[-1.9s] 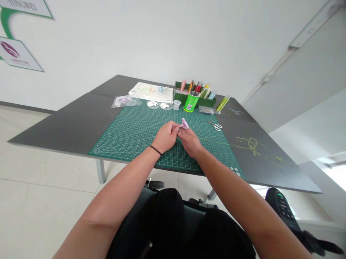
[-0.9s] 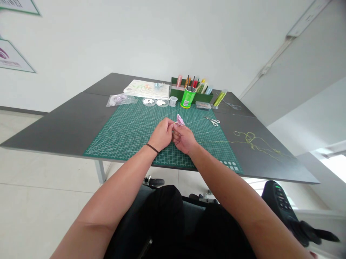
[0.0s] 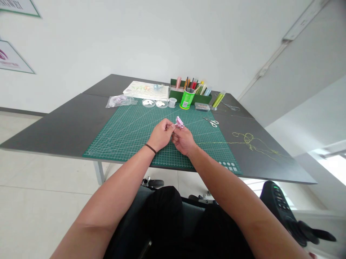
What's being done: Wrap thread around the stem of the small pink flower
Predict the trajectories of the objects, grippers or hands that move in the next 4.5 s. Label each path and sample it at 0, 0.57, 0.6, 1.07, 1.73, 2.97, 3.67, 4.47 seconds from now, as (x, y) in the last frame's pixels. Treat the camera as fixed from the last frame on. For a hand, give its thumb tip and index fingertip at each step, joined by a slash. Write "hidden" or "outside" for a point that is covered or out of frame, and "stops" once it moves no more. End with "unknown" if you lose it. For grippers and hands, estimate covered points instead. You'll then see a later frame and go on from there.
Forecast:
small pink flower: (178, 122) (179, 121) (179, 121) (178, 121) (176, 121) (175, 122) (179, 129) (178, 128)
yellow-green thread: (248, 140) (249, 139) (249, 139) (249, 139) (246, 139) (242, 140) (241, 136) (241, 136)
right hand: (172, 127)/(175, 128) (175, 124)/(178, 126) (175, 124)/(178, 126) (175, 124)/(178, 126) (172, 129)/(174, 132) (174, 130)/(174, 131) (174, 118)/(173, 120) (172, 125)/(172, 126)

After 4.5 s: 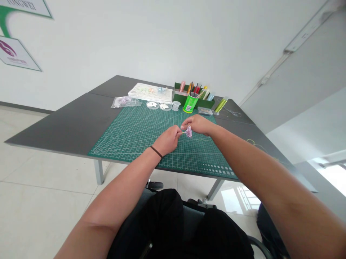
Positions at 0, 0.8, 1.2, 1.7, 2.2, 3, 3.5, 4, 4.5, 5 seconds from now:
small pink flower: (189, 132) (185, 124) (187, 125) (188, 129) (191, 132) (194, 130) (190, 123) (184, 121) (188, 118) (191, 115)
yellow-green thread: (251, 142) (253, 145) (258, 145) (258, 145) (256, 145) (253, 138) (252, 138) (254, 138) (263, 141) (255, 138)
left hand: (180, 133)/(179, 137) (177, 128)/(178, 129) (180, 128)/(180, 130) (181, 130)/(182, 132) (182, 133)/(183, 135) (186, 130)/(186, 133) (182, 126)/(182, 128) (178, 125)/(179, 126) (182, 121)/(182, 122) (185, 118)/(185, 119)
right hand: (182, 128)/(182, 130) (180, 141)/(180, 141) (187, 140)/(186, 142) (190, 128)/(188, 130) (189, 120)/(188, 121) (186, 125)/(185, 126) (183, 130)/(182, 132) (184, 134)/(182, 134) (189, 130)/(186, 130) (191, 122)/(189, 123)

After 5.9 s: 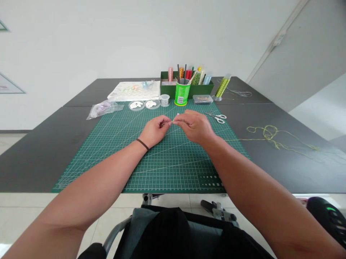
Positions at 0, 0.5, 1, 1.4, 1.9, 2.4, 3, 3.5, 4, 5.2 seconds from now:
small pink flower: (178, 122) (181, 126) (182, 132) (183, 131) (180, 123) (175, 113) (174, 116) (179, 129) (182, 133) (183, 132)
left hand: (170, 123)/(170, 124) (172, 126)/(172, 128) (174, 130)/(174, 132) (174, 129)/(174, 131) (171, 123)/(171, 125) (166, 117)/(166, 118) (166, 120)/(166, 122) (170, 127)/(171, 130) (172, 130)/(173, 133) (174, 129)/(174, 132)
right hand: (175, 121)/(172, 123) (178, 118)/(176, 121) (178, 117)/(178, 117) (176, 120)/(176, 120) (173, 125)/(174, 127) (170, 128)/(170, 130) (173, 128)/(173, 130) (178, 120)/(176, 124) (179, 117)/(178, 120) (177, 123)/(177, 124)

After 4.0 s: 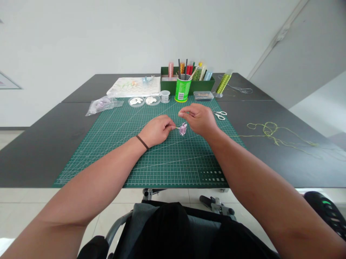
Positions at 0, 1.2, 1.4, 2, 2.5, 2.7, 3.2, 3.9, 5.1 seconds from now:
small pink flower: (183, 129) (184, 128) (184, 126) (182, 119) (176, 108) (174, 106) (174, 109) (174, 112) (183, 131)
left hand: (173, 127)/(173, 129) (175, 126)/(174, 128) (174, 124)/(174, 127) (172, 120)/(173, 121) (167, 112)/(167, 114) (166, 110)/(166, 112) (165, 112)/(166, 114) (165, 115)/(165, 117) (173, 128)/(174, 131)
right hand: (180, 113)/(179, 116) (178, 119)/(177, 121) (176, 122)/(176, 123) (170, 129)/(173, 129) (170, 125)/(169, 111) (169, 122)/(169, 124) (172, 127)/(174, 130) (175, 128)/(175, 132) (188, 106)/(187, 110)

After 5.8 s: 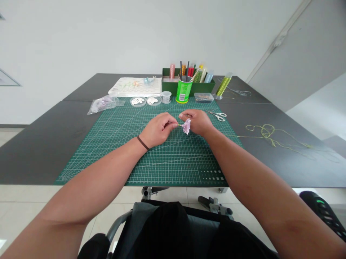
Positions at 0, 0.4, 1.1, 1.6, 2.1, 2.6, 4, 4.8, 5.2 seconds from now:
small pink flower: (186, 126) (181, 116) (172, 107) (178, 116) (185, 131) (187, 132) (174, 107) (178, 115) (182, 124)
left hand: (176, 124)/(175, 127) (171, 116)/(171, 119) (163, 110)/(164, 113) (169, 119)/(169, 122) (175, 128)/(175, 130) (177, 129)/(177, 132) (166, 111)/(166, 114) (170, 119)/(170, 122) (173, 124)/(173, 126)
right hand: (180, 116)/(179, 120) (173, 127)/(176, 132) (172, 131)/(172, 135) (178, 124)/(178, 129) (187, 112)/(184, 116) (188, 110)/(185, 113) (171, 131)/(172, 134) (177, 126)/(177, 131) (183, 115)/(182, 119)

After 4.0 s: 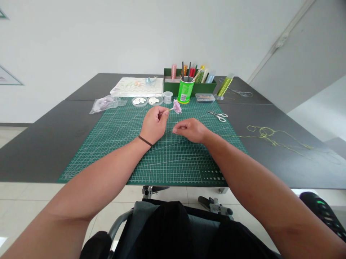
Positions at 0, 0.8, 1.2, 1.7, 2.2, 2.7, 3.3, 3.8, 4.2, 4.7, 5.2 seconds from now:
small pink flower: (176, 107) (180, 115) (184, 124) (186, 128) (188, 131) (190, 131) (190, 126) (180, 111) (181, 114) (181, 115) (185, 125)
left hand: (168, 112)/(168, 114) (172, 119)/(171, 122) (175, 124)/(175, 127) (177, 127)/(176, 130) (177, 129)/(178, 132) (179, 128)/(179, 132) (179, 125)/(179, 127) (171, 115)/(171, 117) (171, 117)/(172, 119) (172, 119)/(172, 120) (175, 125)/(176, 127)
right hand: (173, 131)/(174, 134) (179, 126)/(178, 131) (185, 115)/(183, 120) (188, 112)/(186, 116) (188, 111)/(187, 115) (186, 114)/(185, 118) (176, 131)/(181, 133) (172, 134)/(173, 137) (175, 131)/(176, 136) (177, 128)/(178, 133) (186, 114)/(185, 120)

